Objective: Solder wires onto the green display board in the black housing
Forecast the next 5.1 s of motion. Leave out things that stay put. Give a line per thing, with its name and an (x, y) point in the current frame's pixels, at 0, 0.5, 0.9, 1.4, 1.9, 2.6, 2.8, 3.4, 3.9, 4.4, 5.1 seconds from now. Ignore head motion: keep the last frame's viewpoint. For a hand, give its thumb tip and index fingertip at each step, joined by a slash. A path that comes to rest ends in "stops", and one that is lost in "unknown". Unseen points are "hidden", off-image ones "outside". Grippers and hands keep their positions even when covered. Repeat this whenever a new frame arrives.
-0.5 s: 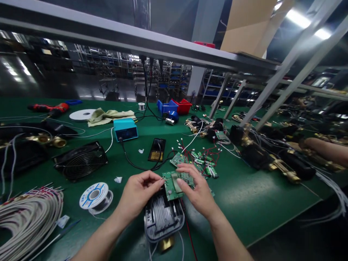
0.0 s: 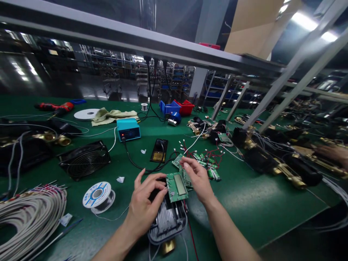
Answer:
blue soldering iron: (162, 153) (163, 147) (194, 124) (208, 171) (207, 179) (206, 181) (206, 181) (205, 182) (205, 183) (204, 183) (207, 178)
left hand: (165, 187)/(166, 192) (163, 188)/(163, 194) (163, 188)/(162, 194) stops
right hand: (183, 161)/(179, 157) (155, 143)/(157, 141) (184, 125)/(186, 129) (214, 157)/(218, 167) (210, 167)/(213, 179) (209, 171)/(210, 180) (209, 170)/(210, 181) (208, 172)/(209, 182) (209, 173)/(210, 182) (208, 172)/(209, 182) (212, 168)/(213, 178)

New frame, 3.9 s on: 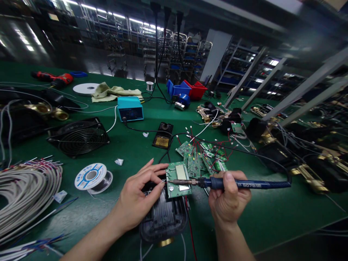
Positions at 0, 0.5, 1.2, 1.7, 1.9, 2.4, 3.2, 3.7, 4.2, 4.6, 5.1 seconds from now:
blue soldering iron: (220, 183) (220, 184) (224, 179) (206, 167) (205, 168) (206, 167) (206, 167) (227, 177) (223, 180) (221, 179) (220, 178)
right hand: (225, 170)/(225, 181) (224, 169)/(223, 181) (230, 165)/(228, 176) (206, 168)/(206, 158) (206, 168)/(204, 159) (208, 167)/(204, 159) (207, 166)/(203, 159) (243, 168)/(222, 170) (233, 167)/(219, 175) (231, 166)/(217, 174) (229, 166)/(216, 173)

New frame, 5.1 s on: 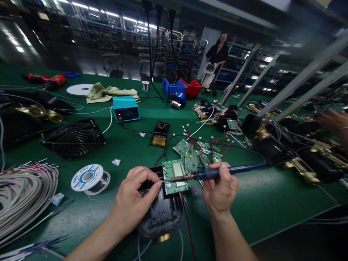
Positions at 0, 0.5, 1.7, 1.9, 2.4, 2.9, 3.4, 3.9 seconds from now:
blue soldering iron: (214, 173) (215, 172) (215, 175) (214, 175) (213, 163) (204, 162) (204, 160) (201, 160)
right hand: (223, 161)/(211, 168) (226, 160)/(213, 167) (225, 162)/(213, 170) (224, 163)/(212, 170) (222, 161)/(211, 160) (210, 161)/(205, 155) (207, 160)/(201, 154) (203, 159)/(198, 153)

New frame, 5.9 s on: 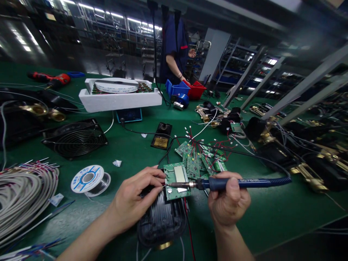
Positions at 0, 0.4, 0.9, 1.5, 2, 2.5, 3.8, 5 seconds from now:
blue soldering iron: (221, 184) (220, 184) (219, 166) (191, 167) stops
thin grey cable: (164, 185) (164, 185) (164, 185) (164, 185) (157, 186) stops
thin grey cable: hidden hidden hidden hidden outside (114, 242) (142, 249) (145, 255)
left hand: (160, 184)/(163, 189) (159, 183)/(163, 190) (159, 184)/(163, 189) (160, 184)/(164, 190) (110, 218)/(116, 210) (90, 250)/(94, 243) (154, 213)/(154, 219) (140, 216)/(135, 197)
right hand: (231, 175)/(217, 178) (231, 175)/(218, 178) (224, 167)/(218, 159) (186, 183)/(189, 168) (178, 180)/(187, 168) stops

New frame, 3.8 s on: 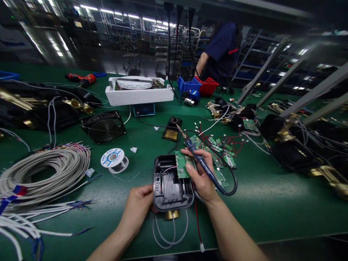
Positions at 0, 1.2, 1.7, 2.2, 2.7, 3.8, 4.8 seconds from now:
blue soldering iron: (197, 155) (197, 155) (197, 155) (198, 156) (197, 157) (203, 162) (206, 160)
thin grey cable: (155, 214) (157, 218) (157, 215) (166, 188) (167, 189) (172, 175) (178, 167)
left hand: (165, 191)/(164, 196) (153, 190)/(149, 177) (160, 193)/(165, 181) (165, 185)/(165, 190) (162, 185)/(165, 188) (172, 171)/(171, 190) (173, 166)/(174, 172)
right hand: (187, 164)/(194, 154) (187, 164)/(194, 154) (188, 165)/(194, 154) (188, 164)/(193, 154) (187, 165)/(193, 155) (193, 170)/(190, 164) (195, 170)/(195, 161)

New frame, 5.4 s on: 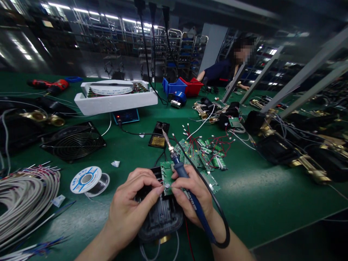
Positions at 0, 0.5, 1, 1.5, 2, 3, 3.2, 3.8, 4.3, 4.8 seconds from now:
blue soldering iron: (184, 178) (219, 170) (214, 175) (213, 174) (215, 173) (195, 169) (193, 175) (190, 175) (217, 172) (218, 173)
right hand: (175, 188)/(170, 186) (233, 161)/(219, 164) (226, 164)/(215, 170) (225, 163)/(213, 170) (228, 163)/(216, 168) (194, 176)/(193, 167) (188, 188)/(189, 176) (191, 187)/(186, 171) (232, 167)/(217, 166) (231, 164)/(217, 167)

